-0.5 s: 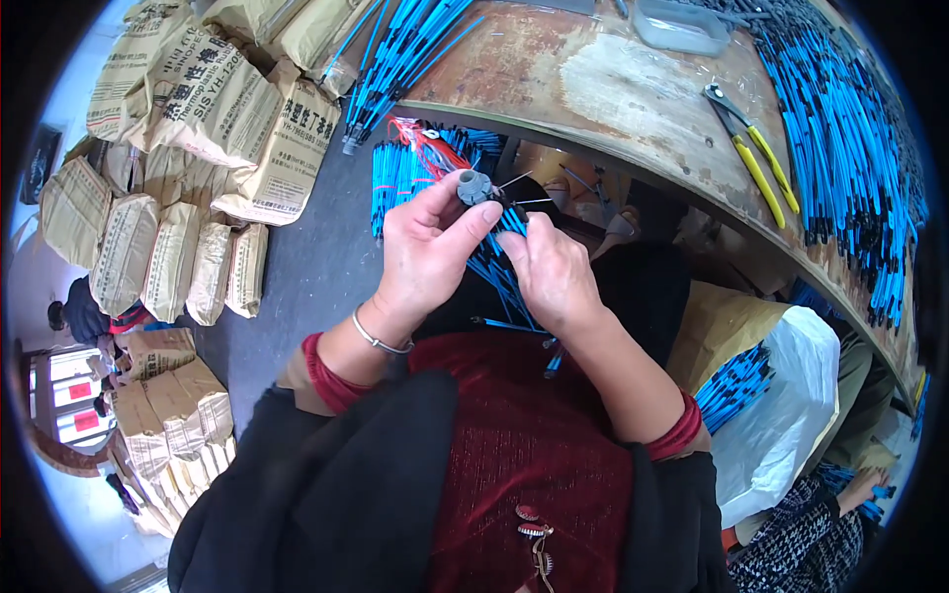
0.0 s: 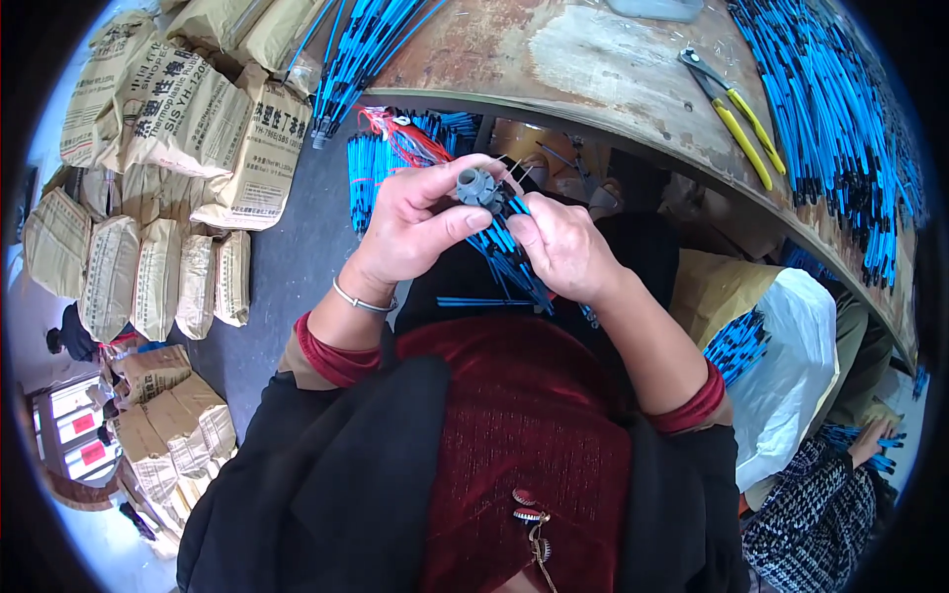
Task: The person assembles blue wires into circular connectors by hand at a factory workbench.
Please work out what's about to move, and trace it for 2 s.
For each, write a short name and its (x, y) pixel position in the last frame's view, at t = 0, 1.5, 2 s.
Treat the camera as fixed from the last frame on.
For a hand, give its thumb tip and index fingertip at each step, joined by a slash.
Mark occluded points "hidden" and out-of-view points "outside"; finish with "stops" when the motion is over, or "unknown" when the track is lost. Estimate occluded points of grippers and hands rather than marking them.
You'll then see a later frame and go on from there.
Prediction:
gray circular connector with blue wires: (492, 205) (473, 185) (490, 197)
left hand: (490, 212)/(500, 176) (509, 188)/(505, 171) (522, 201)/(520, 192)
right hand: (505, 229)/(518, 218) (509, 225)/(510, 223) (527, 230)/(527, 207)

